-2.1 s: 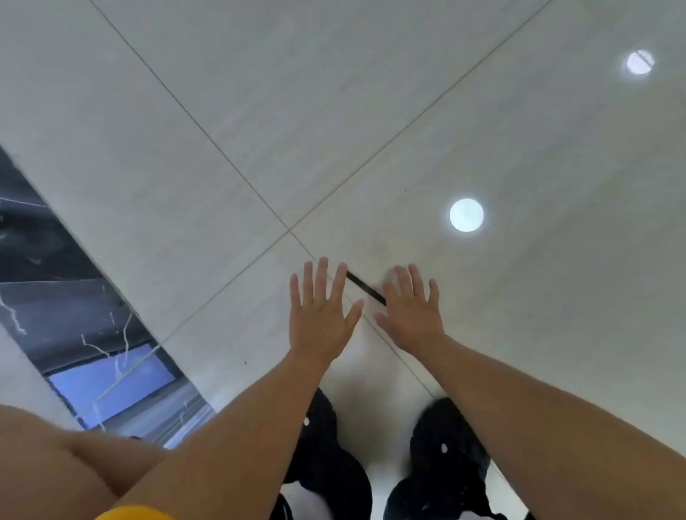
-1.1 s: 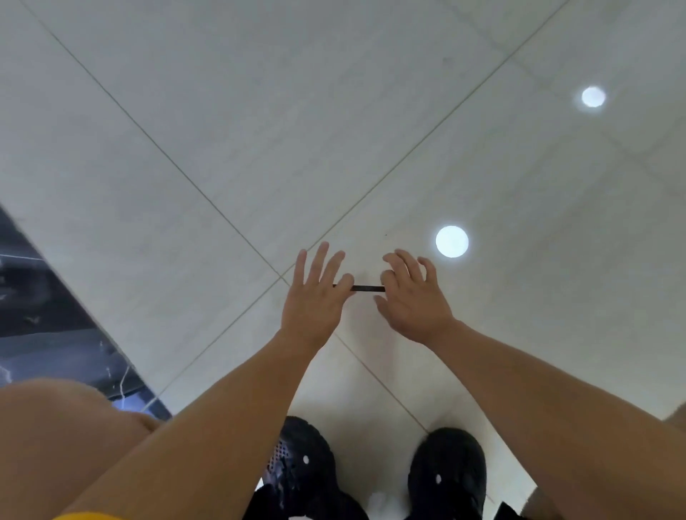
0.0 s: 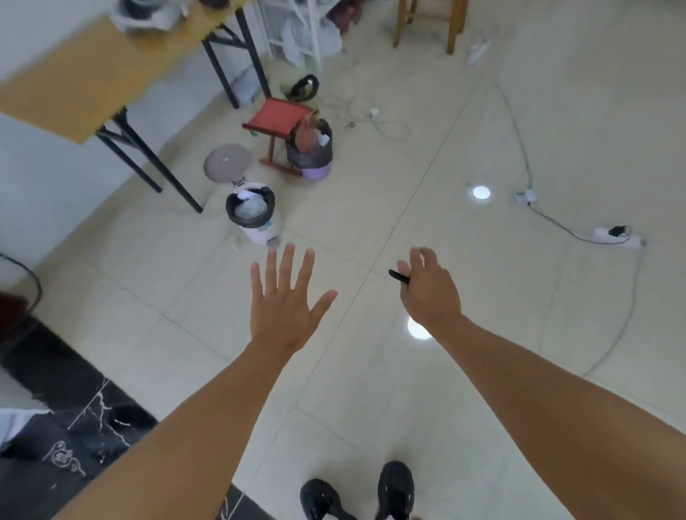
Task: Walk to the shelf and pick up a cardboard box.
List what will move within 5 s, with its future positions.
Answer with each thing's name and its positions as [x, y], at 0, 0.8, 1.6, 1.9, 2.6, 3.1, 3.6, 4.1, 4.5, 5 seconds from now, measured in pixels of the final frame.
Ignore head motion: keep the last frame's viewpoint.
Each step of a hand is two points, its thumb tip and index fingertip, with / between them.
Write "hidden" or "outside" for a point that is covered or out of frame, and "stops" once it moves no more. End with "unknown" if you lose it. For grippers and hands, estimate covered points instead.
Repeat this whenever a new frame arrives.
black utility knife: [412, 282] outside outside outside [475, 8] outside outside outside outside outside
left hand: [330, 292]/[306, 253] outside outside outside [440, 9]/outside outside outside outside outside outside
right hand: [404, 265]/[413, 255] outside outside outside outside outside outside outside outside outside

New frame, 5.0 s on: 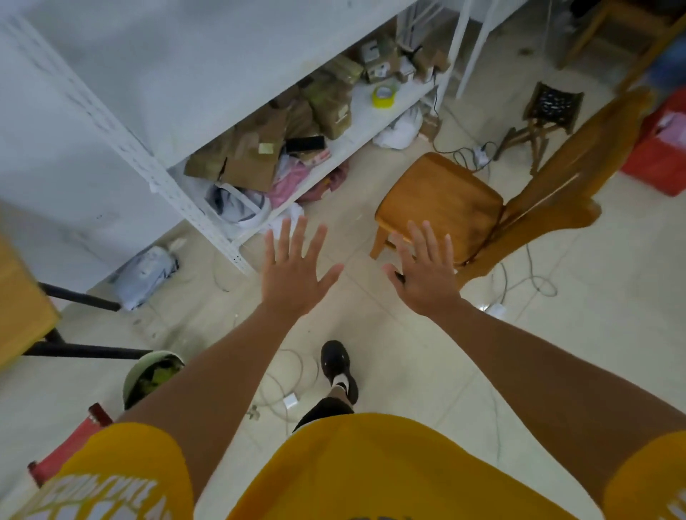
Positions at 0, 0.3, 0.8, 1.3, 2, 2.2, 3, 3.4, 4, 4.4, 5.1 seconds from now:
black utility knife: [404, 279] [383, 203] [376, 116] [331, 53] [321, 1] outside outside outside outside outside outside
left hand: [337, 265]/[319, 225] [321, 196]/[304, 162] [326, 99]/[307, 76] [290, 34]/[269, 3] outside outside [277, 4]/outside [330, 1]/outside outside outside outside
right hand: [390, 266]/[400, 240] [369, 191]/[380, 166] [365, 100]/[371, 84] [319, 39]/[322, 23] outside outside outside outside outside outside outside

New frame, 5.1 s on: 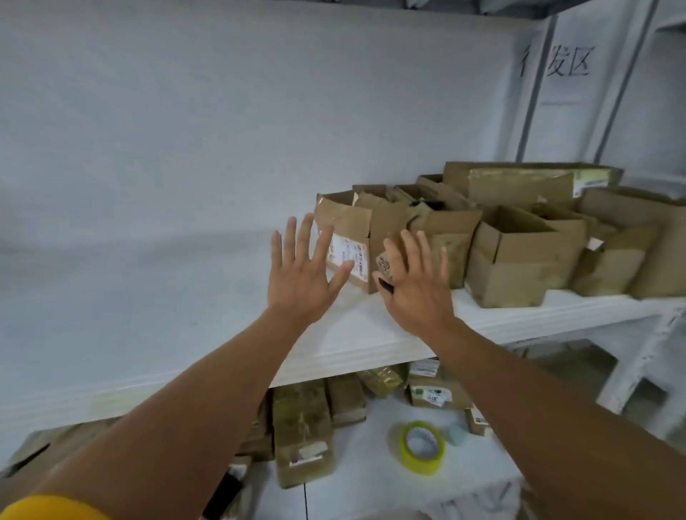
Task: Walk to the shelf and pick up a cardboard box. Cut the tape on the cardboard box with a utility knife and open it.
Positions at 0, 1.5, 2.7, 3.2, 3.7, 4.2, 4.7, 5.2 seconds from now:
black utility knife: [390, 287] [286, 274] [258, 247] [260, 252] [265, 253] [262, 243] [270, 232] [276, 234]
small taped cardboard box with 2002 label: [359, 241] [241, 267] [241, 248] [245, 246] [239, 246] [235, 247] [237, 245] [246, 245]
left hand: [348, 261]/[325, 225] [158, 270]/[139, 244] [221, 291]/[201, 232] [219, 286]/[201, 235] [214, 284]/[192, 234] [212, 285]/[190, 235] [214, 281]/[190, 233] [227, 284]/[191, 219]
right hand: [378, 272]/[390, 242] [255, 265]/[261, 240] [256, 252]/[266, 254] [253, 256]/[265, 259] [251, 256]/[284, 265] [264, 247]/[265, 248] [266, 236]/[280, 245] [273, 236]/[277, 250]

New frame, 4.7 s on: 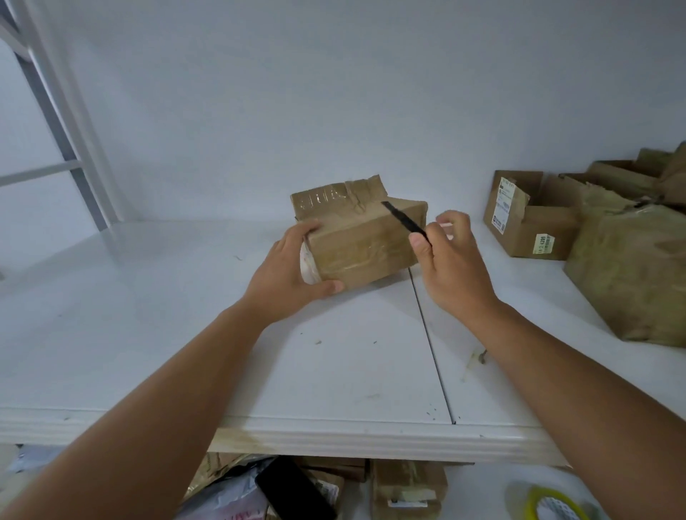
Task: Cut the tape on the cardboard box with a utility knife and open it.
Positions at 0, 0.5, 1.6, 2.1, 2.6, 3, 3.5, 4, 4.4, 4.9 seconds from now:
black utility knife: [418, 231] [420, 232] [376, 255] [378, 255] [380, 253] [381, 252] [378, 255] [376, 258] [383, 248] [379, 256]
small taped cardboard box with 2002 label: [359, 238] [370, 238] [312, 238] [309, 237] [305, 240] [308, 238] [304, 239] [300, 237] [283, 229] [302, 232]
left hand: [343, 286]/[319, 223] [356, 291]/[323, 206] [345, 269]/[315, 199] [345, 265]/[320, 194] [344, 260]/[322, 202] [343, 261]/[323, 199] [345, 256]/[319, 200] [340, 252]/[311, 198] [329, 246]/[280, 187] [347, 256]/[313, 197]
right hand: [417, 236]/[425, 247] [419, 236]/[417, 253] [372, 263]/[362, 228] [374, 262]/[364, 228] [379, 259]/[371, 226] [382, 261]/[373, 226] [382, 265]/[369, 231] [380, 268]/[364, 235] [382, 257]/[372, 225] [378, 261]/[369, 228]

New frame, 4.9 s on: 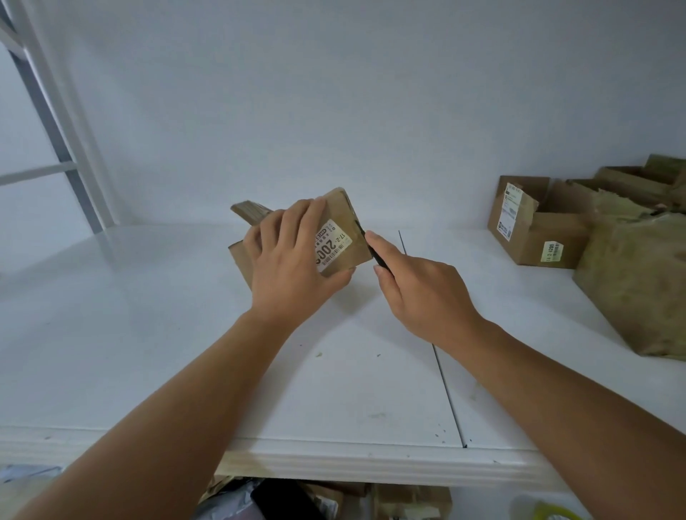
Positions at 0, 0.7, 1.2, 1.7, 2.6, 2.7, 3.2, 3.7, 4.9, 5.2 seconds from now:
black utility knife: [383, 264] [381, 258] [413, 239] [408, 246] [402, 248] [398, 249] [375, 259] [413, 264] [436, 236] [424, 235]
small taped cardboard box with 2002 label: [302, 238] [287, 232] [350, 236] [362, 240] [342, 239] [333, 244] [331, 243] [344, 232] [330, 236] [342, 238]
left hand: [350, 264]/[314, 202] [333, 251]/[280, 193] [332, 288]/[314, 206] [321, 260]/[317, 209] [324, 260]/[285, 201] [323, 268]/[291, 200] [343, 292]/[325, 216] [348, 281]/[313, 201] [337, 284]/[316, 208] [353, 282]/[325, 209]
right hand: [382, 269]/[373, 234] [391, 279]/[376, 241] [406, 249]/[409, 257] [404, 253]/[408, 262] [398, 255]/[396, 260] [394, 256]/[392, 262] [369, 263]/[356, 261] [409, 241]/[394, 230] [398, 238]/[389, 246] [390, 244]/[382, 254]

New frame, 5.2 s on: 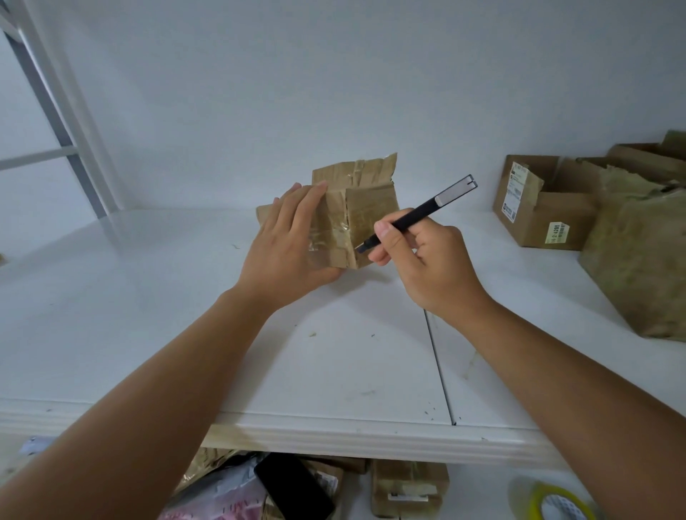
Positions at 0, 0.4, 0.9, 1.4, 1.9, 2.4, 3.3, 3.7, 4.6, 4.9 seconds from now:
black utility knife: [418, 213] [417, 213] [418, 212] [409, 234] [416, 224] [472, 192] [423, 226] [431, 228] [435, 227] [443, 224]
small taped cardboard box with 2002 label: [337, 218] [337, 220] [312, 228] [314, 233] [314, 233] [314, 232] [314, 232] [342, 226] [351, 226] [361, 225]
left hand: [347, 262]/[319, 188] [347, 263]/[323, 187] [345, 271]/[335, 192] [347, 267]/[349, 226] [332, 256]/[350, 226] [332, 258]/[349, 227] [280, 228]/[282, 200] [310, 255]/[301, 212] [320, 273]/[318, 218] [328, 279]/[333, 214]
right hand: [382, 223]/[376, 234] [384, 222]/[378, 234] [390, 223]/[388, 241] [387, 246]/[383, 258] [392, 235]/[388, 250] [445, 184]/[430, 197] [398, 240]/[389, 249] [413, 226]/[400, 233] [425, 214]/[416, 206] [434, 213]/[429, 201]

